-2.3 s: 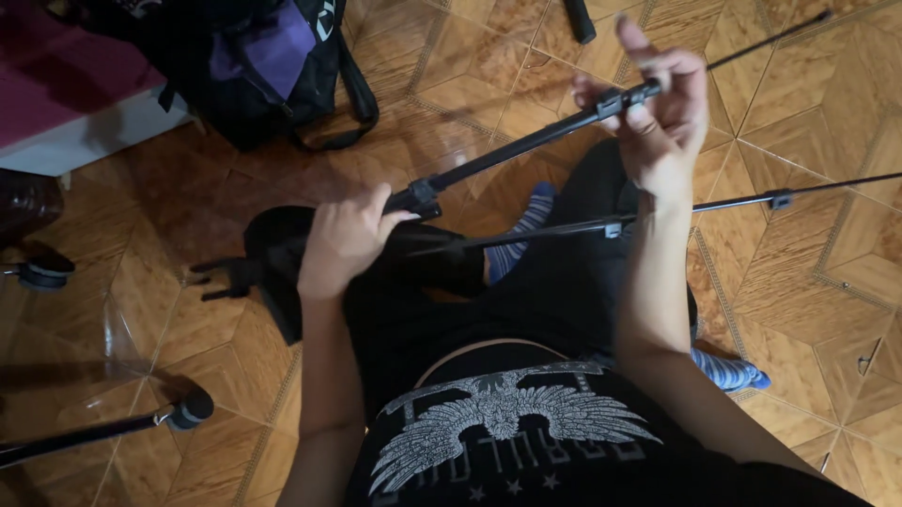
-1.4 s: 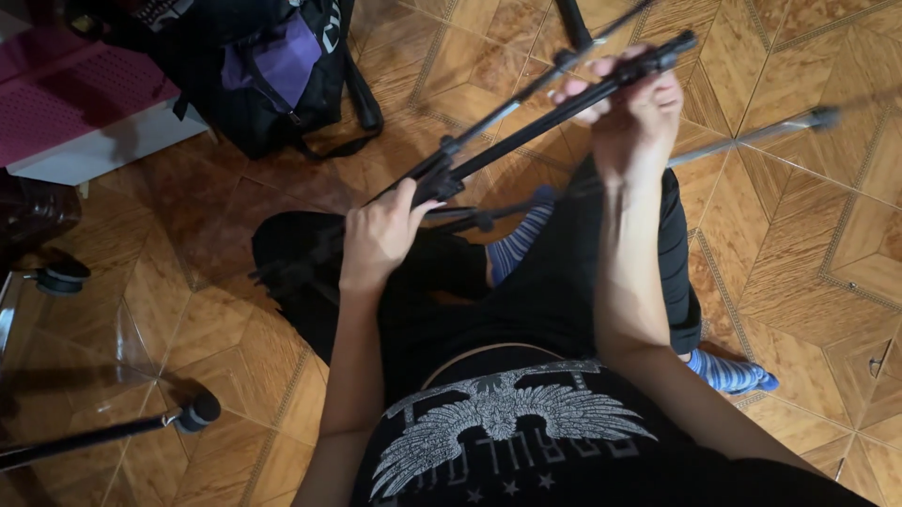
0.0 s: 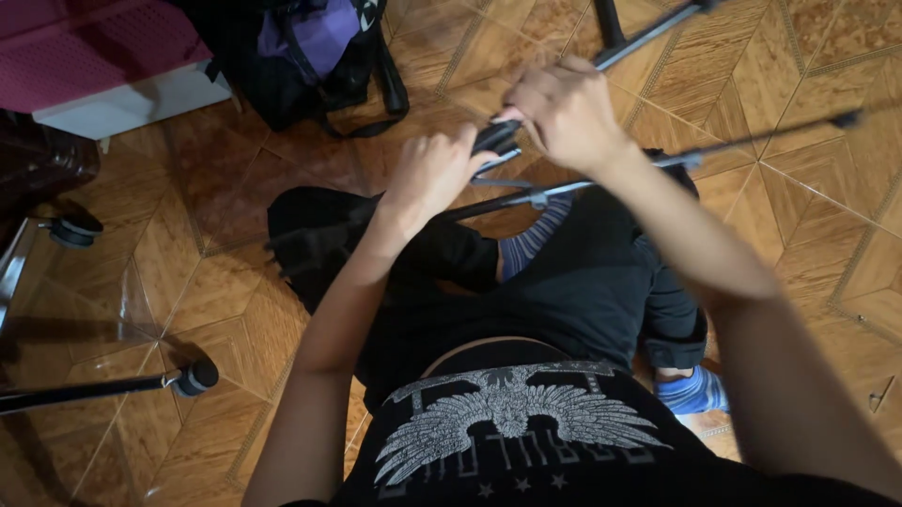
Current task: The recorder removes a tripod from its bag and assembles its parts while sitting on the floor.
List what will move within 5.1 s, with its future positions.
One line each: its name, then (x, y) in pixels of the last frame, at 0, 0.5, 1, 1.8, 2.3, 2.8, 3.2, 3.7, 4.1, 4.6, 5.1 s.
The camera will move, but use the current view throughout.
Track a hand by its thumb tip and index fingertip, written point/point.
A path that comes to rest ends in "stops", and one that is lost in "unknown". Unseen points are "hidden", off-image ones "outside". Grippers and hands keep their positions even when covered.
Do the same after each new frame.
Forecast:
black tripod: (479, 158) (473, 147) (484, 150) (488, 151) (486, 177) (498, 179) (496, 168) (482, 190) (478, 181) (487, 186) (487, 186)
left hand: (497, 160)/(463, 149) (479, 155)/(442, 147) (492, 157)/(461, 145) (489, 162)/(461, 151) (487, 219)/(481, 216) (516, 177)/(509, 155) (515, 171)/(506, 149) (508, 184)/(495, 165) (500, 183)/(492, 168) (507, 187)/(501, 170) (500, 164)/(499, 130)
right hand: (506, 116)/(519, 103) (746, 1)/outside (506, 109)/(530, 82) (538, 115)/(577, 45) (613, 66)/(587, 62) (610, 100)/(594, 80) (549, 139)/(601, 112) (504, 155)/(510, 129) (636, 93)/(669, 81) (576, 96)/(571, 93) (527, 131)/(521, 117)

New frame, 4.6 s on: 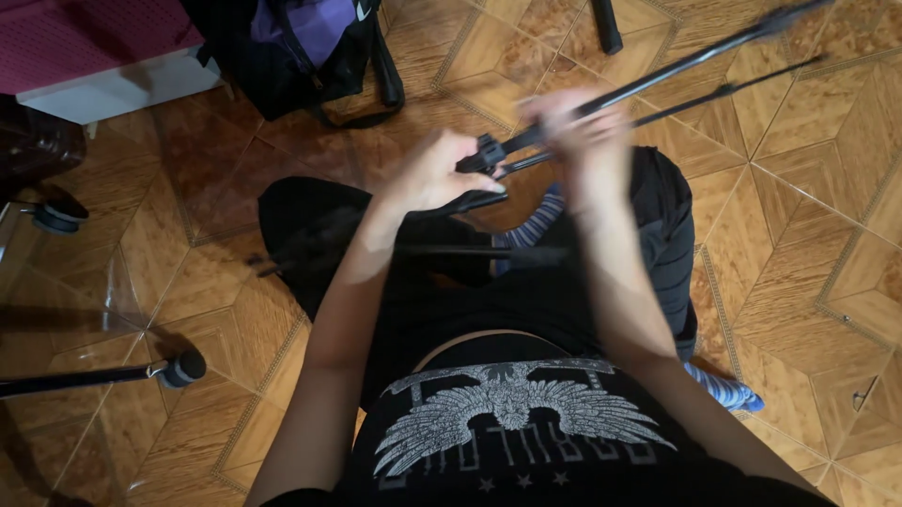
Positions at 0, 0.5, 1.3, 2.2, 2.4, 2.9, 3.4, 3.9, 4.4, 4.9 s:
black tripod: (476, 190) (476, 190) (476, 193) (471, 210) (477, 206) (480, 211) (470, 199) (456, 189) stops
left hand: (496, 191)/(490, 174) (489, 169)/(489, 134) (503, 170)/(505, 156) (504, 172)/(506, 179) (500, 193)/(507, 181) (504, 207)/(520, 185) (487, 181)/(493, 170) (477, 163)/(486, 113) (460, 156)/(498, 144) (485, 152)/(483, 113)
right hand: (566, 102)/(561, 100) (516, 136)/(511, 122) (509, 143)/(506, 135) (516, 172)/(507, 139) (514, 186)/(506, 147) (521, 168)/(531, 165) (751, 73)/(695, 69) (525, 119)/(501, 117) (521, 112)/(496, 116) (516, 130)/(521, 127)

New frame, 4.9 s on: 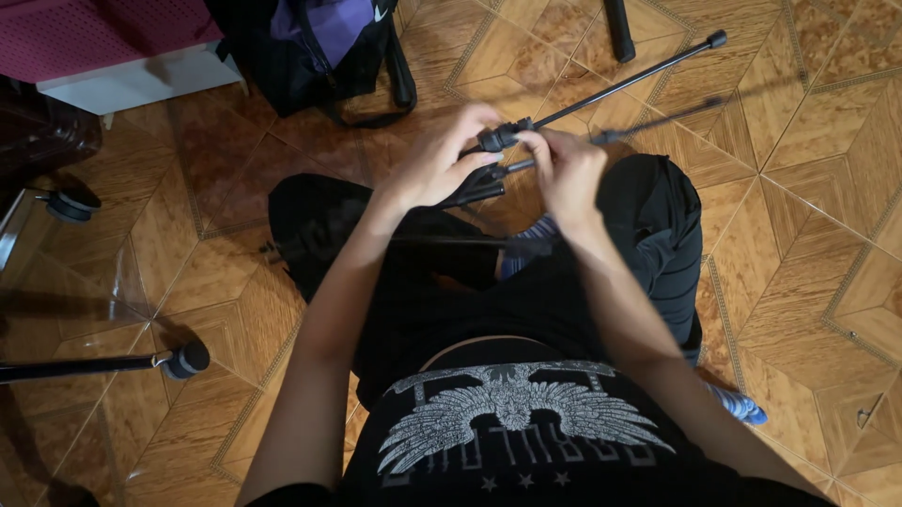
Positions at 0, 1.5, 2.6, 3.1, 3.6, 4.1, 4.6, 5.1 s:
black tripod: (471, 189) (469, 198) (466, 201) (465, 217) (465, 199) (465, 198) (461, 183) (465, 175)
left hand: (498, 154)/(497, 116) (490, 170)/(511, 118) (494, 177)/(493, 145) (538, 254)/(568, 246) (499, 220)/(500, 203) (499, 190)/(505, 152) (500, 177)/(515, 151) (491, 172)/(496, 143)
right hand: (528, 133)/(533, 131) (543, 142)/(528, 105) (547, 146)/(570, 104) (580, 134)/(558, 131) (557, 150)/(560, 142) (535, 166)/(556, 146) (521, 154)/(523, 139) (614, 124)/(606, 126)

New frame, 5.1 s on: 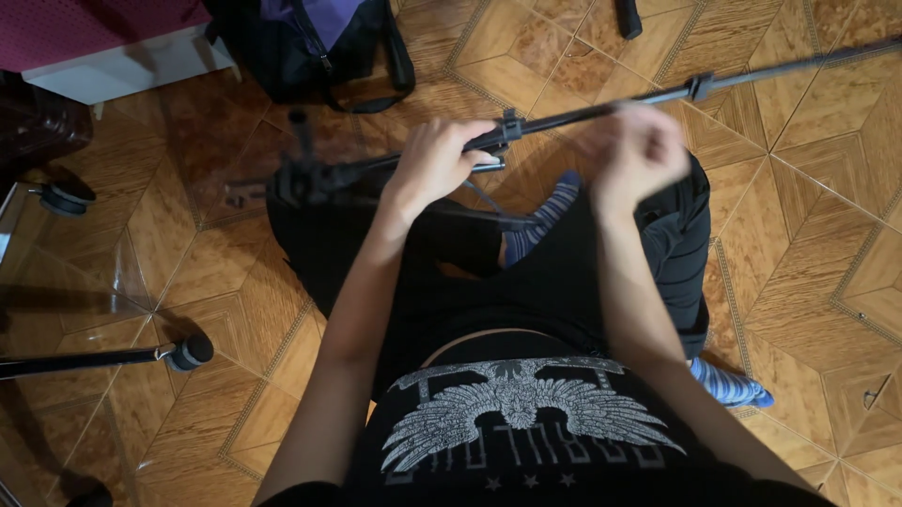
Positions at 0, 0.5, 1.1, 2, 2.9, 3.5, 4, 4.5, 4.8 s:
black tripod: (465, 162) (472, 172) (483, 182) (460, 200) (458, 190) (435, 198) (426, 204) (419, 202) (410, 200)
left hand: (492, 159)/(497, 128) (498, 168)/(501, 130) (521, 170)/(522, 130) (503, 179)/(507, 147) (487, 180)/(484, 155) (501, 171)/(492, 136) (490, 144)/(473, 134) (463, 124)/(465, 160) (476, 135)/(471, 134)
right hand: (624, 109)/(615, 111) (760, 85)/(736, 63) (575, 108)/(560, 112) (515, 152)/(514, 137) (680, 81)/(752, 72) (649, 85)/(698, 46) (640, 78)/(688, 45) (666, 74)/(641, 62) (506, 133)/(490, 134)

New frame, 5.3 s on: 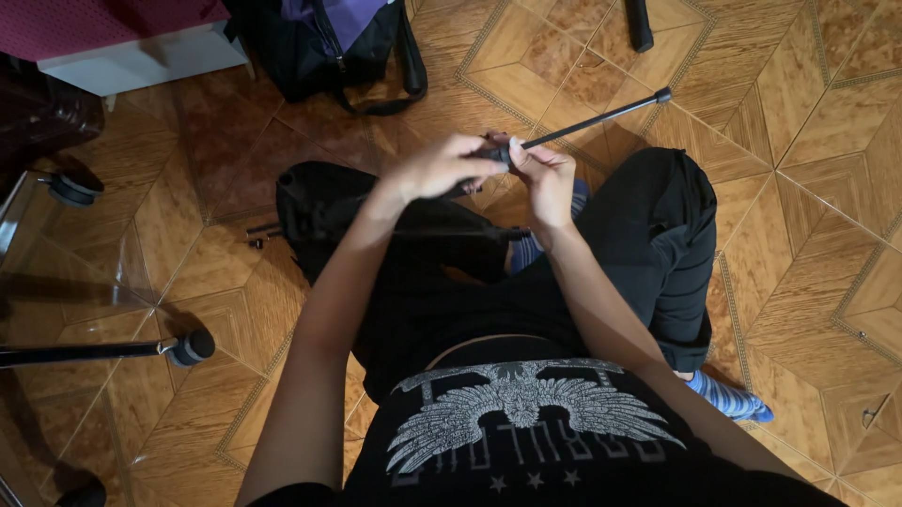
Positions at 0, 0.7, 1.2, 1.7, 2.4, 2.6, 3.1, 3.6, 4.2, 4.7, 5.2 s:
black tripod: (411, 204) (412, 208) (411, 214) (413, 202) (412, 205) (412, 205) (401, 177) (460, 136) (476, 131) (491, 126) (517, 64)
left hand: (498, 167)/(491, 179) (485, 130)/(481, 168) (490, 141)/(494, 143) (484, 119)/(487, 130) (504, 143)/(495, 165) (503, 154)/(498, 166) (500, 107)/(488, 125) (572, 19)/outside (475, 181)/(474, 89) (473, 172)/(473, 121) (522, 136)/(466, 82)
right hand: (515, 144)/(501, 140) (500, 174)/(507, 140) (497, 165)/(501, 146) (641, 90)/(635, 46) (476, 195)/(502, 102) (470, 205)/(502, 103) (570, 118)/(542, 98) (505, 146)/(502, 126) (509, 140)/(530, 112) (510, 149)/(549, 96) (517, 146)/(553, 127)

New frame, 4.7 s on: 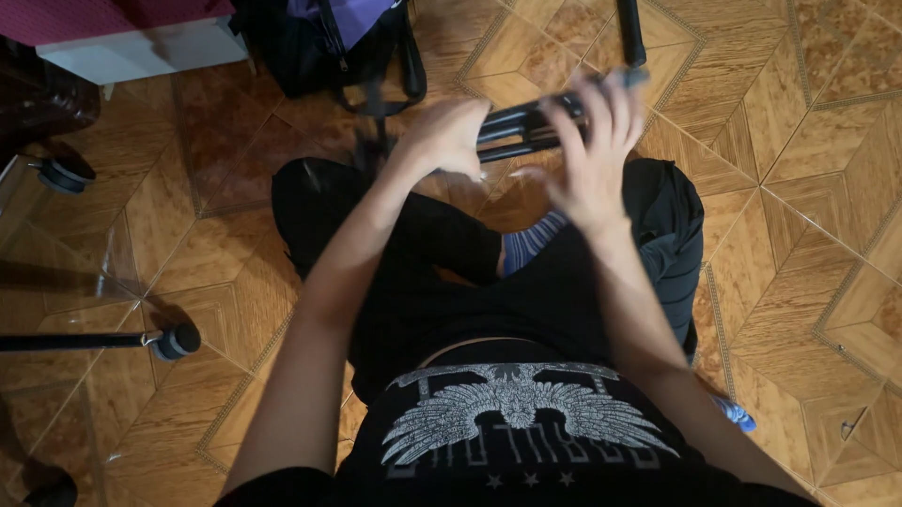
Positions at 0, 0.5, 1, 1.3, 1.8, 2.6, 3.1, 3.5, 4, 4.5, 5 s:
black tripod: (493, 134) (520, 73) (522, 88) (518, 80) (522, 78) (542, 81) (511, 105) (531, 111) (503, 120) (505, 109) (514, 106)
left hand: (474, 178)/(475, 128) (524, 145)/(469, 90) (514, 140)/(510, 141) (487, 131)/(492, 122) (489, 134)/(478, 146) (504, 138)/(484, 149) (469, 117)/(467, 142) (486, 126)/(480, 150) (473, 151)/(487, 173) (474, 151)/(475, 183) (503, 150)/(504, 186)
right hand: (512, 157)/(552, 106) (518, 153)/(554, 136) (529, 145)/(541, 147) (553, 133)/(562, 131) (507, 200)/(493, 136) (489, 189)/(525, 145) (561, 171)/(525, 151) (545, 119)/(527, 84) (559, 100)/(518, 79) (528, 165)/(519, 144) (534, 135)/(522, 109)

